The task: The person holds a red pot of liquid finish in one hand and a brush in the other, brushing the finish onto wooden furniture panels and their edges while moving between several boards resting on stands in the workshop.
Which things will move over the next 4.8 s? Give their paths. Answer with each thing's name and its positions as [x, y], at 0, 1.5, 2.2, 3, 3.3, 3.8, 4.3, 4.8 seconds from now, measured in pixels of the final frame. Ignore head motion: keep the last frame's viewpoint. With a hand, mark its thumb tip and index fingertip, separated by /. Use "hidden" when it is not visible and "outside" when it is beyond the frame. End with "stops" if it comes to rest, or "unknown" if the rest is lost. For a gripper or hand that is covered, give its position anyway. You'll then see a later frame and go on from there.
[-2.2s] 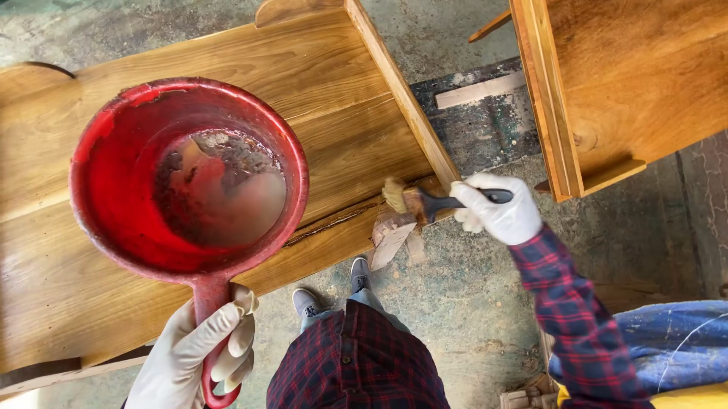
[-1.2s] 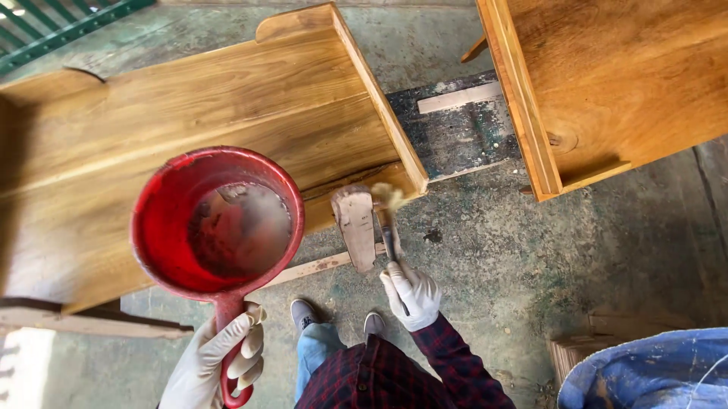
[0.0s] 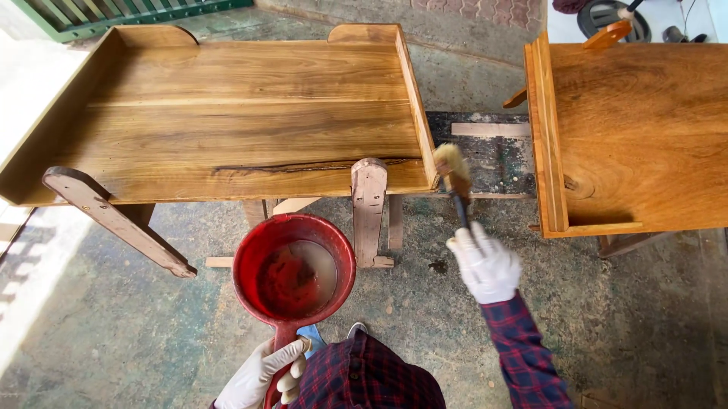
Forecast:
red plastic pot with handle: [293, 274] [287, 269] [309, 262] [327, 280] [327, 283] [327, 287] [326, 288] [311, 282]
black-handled paintbrush: [458, 197] [408, 161] [433, 159] [452, 220] [425, 218] [471, 197] [449, 208] [410, 157]
left hand: [301, 343]/[303, 350] [295, 341]/[298, 344] [332, 326]/[337, 329] [362, 337]/[371, 335] [363, 341]/[370, 339] [367, 345]/[373, 342] [365, 342]/[374, 338] [353, 337]/[363, 335]
right hand: [451, 247]/[462, 228] [465, 135]/[442, 150] [479, 142]/[460, 155] [471, 245]/[474, 239] [440, 241]/[443, 234] [491, 243]/[495, 223] [470, 216]/[469, 212] [445, 141]/[435, 154]

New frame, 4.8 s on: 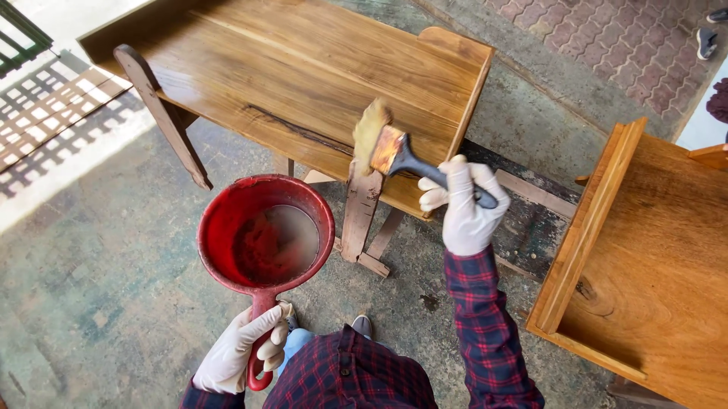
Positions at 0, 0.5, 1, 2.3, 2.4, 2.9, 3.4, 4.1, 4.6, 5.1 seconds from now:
red plastic pot with handle: [266, 239] [201, 199] [213, 200] [156, 10] [166, 21] [173, 8] [193, 15] [198, 22] [201, 29] [199, 30]
black-handled paintbrush: [409, 161] [389, 166] [389, 117] [338, 145] [359, 149] [379, 156] [395, 116] [360, 157] [351, 160] [391, 114]
left hand: [275, 309]/[288, 312] [206, 271]/[217, 278] [183, 267]/[187, 274] [89, 84]/[112, 94] [98, 93]/[119, 105] [111, 69]/[125, 85] [125, 70]/[139, 87] [135, 72]/[144, 89] [136, 78]/[146, 95] [135, 79]/[145, 96]
right hand: [452, 161]/[439, 171] [417, 154]/[415, 166] [384, 112]/[395, 128] [304, 150]/[318, 159] [329, 160]/[337, 173] [347, 176]/[352, 165] [399, 115]/[393, 135] [366, 170]/[357, 180] [367, 168]/[357, 179] [384, 105]/[386, 132]

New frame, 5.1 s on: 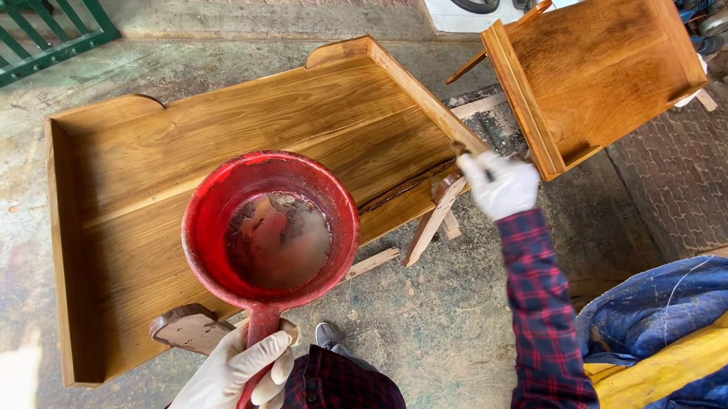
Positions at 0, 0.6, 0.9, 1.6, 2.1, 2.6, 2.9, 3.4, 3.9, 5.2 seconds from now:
red plastic pot with handle: [271, 235] [266, 232] [269, 233] [244, 246] [54, 318] outside outside outside outside outside
black-handled paintbrush: [471, 159] [497, 166] [461, 190] [435, 192] [407, 254] [290, 335] [293, 337] [276, 339] [167, 345] outside
left hand: [285, 331]/[290, 334] [281, 333]/[289, 334] [284, 330]/[291, 333] [266, 355]/[274, 357] outside outside outside outside outside outside
right hand: [464, 158]/[473, 173] [505, 167]/[506, 182] [486, 184]/[482, 194] [429, 187]/[443, 199] [428, 279]/[419, 285] [300, 389]/[306, 378] [322, 360]/[316, 364] [281, 365]/[287, 354] [204, 313]/[200, 327] outside/[16, 340]

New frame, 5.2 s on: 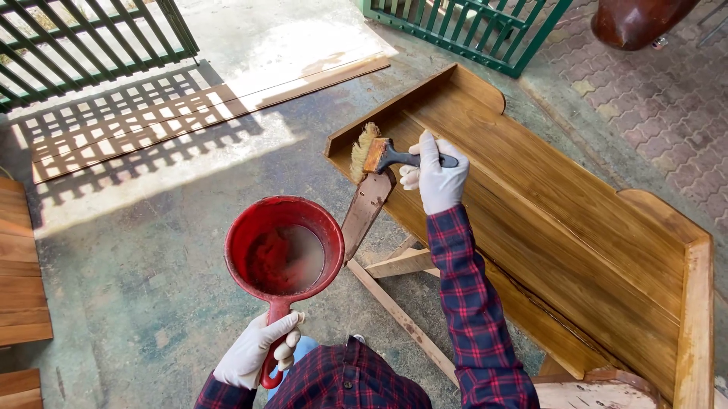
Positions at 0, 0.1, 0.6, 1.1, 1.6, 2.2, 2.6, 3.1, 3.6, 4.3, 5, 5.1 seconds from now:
red plastic pot with handle: [284, 252] [284, 252] [273, 255] [264, 255] [235, 229] [261, 171] [303, 132] [380, 86] [443, 89] [555, 105] [616, 147] [619, 149]
black-handled paintbrush: [394, 157] [405, 158] [452, 189] [396, 283] [423, 301] [446, 253] [479, 308] [418, 210] [449, 231] [491, 239] [555, 249] [590, 252]
left hand: [295, 316]/[300, 319] [294, 317]/[299, 322] [284, 318]/[291, 323] [277, 320]/[284, 326] [246, 292]/[256, 297] [236, 229]/[231, 239] [262, 176]/[261, 186] [325, 105]/[323, 116] [384, 86]/[378, 92] [491, 94]/[483, 102] [564, 116]/[553, 122] [567, 118]/[555, 123]
right hand: [427, 133]/[415, 153] [441, 139]/[426, 154] [469, 193]/[472, 188] [407, 310]/[412, 294] [463, 309]/[455, 308] [500, 287]/[475, 288] [504, 391]/[479, 375] [397, 223]/[404, 223] [424, 235]/[429, 237] [463, 236]/[470, 237] [529, 233]/[533, 236] [553, 232]/[556, 233]

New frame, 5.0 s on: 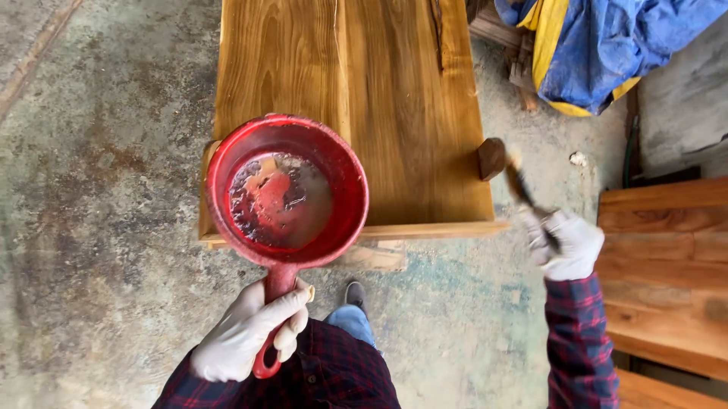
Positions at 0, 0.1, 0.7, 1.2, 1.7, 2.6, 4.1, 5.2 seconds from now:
red plastic pot with handle: [288, 195] [288, 191] [281, 167] [296, 193] [351, 234] [403, 299] [71, 256] [80, 237]
black-handled paintbrush: [523, 193] [536, 168] [479, 185] [506, 194] [419, 259] [411, 317] [347, 181] [240, 191]
left hand: [302, 293]/[305, 297] [300, 287]/[303, 293] [288, 259]/[293, 265] [289, 276]/[285, 288] [328, 322]/[325, 332] [370, 377]/[362, 385] [57, 344]/[60, 347] [61, 315]/[69, 316]
right hand: [529, 223]/[534, 218] [536, 206]/[540, 204] [462, 203]/[470, 209] [488, 209]/[496, 218] [461, 282]/[453, 283] [452, 358]/[448, 349] [384, 170]/[379, 196] [224, 213]/[232, 220]

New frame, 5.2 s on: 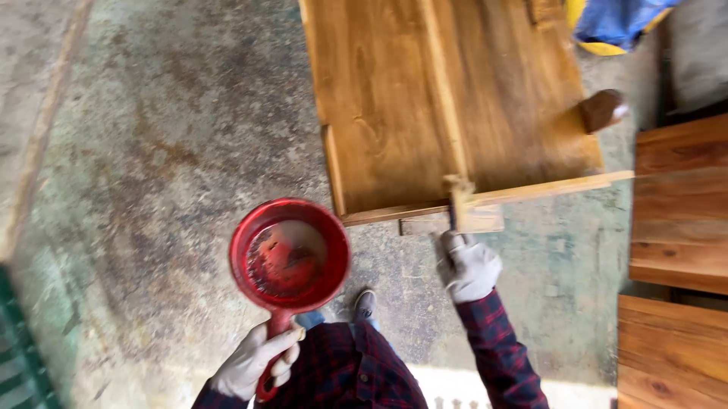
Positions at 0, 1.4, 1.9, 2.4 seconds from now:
red plastic pot with handle: [289, 259] [296, 268] [293, 270] [298, 274]
black-handled paintbrush: [455, 212] [500, 209] [432, 214] [351, 245]
right hand: [438, 233]/[448, 241] [491, 226]/[493, 251] [474, 219]/[469, 223] [360, 267]/[366, 262]

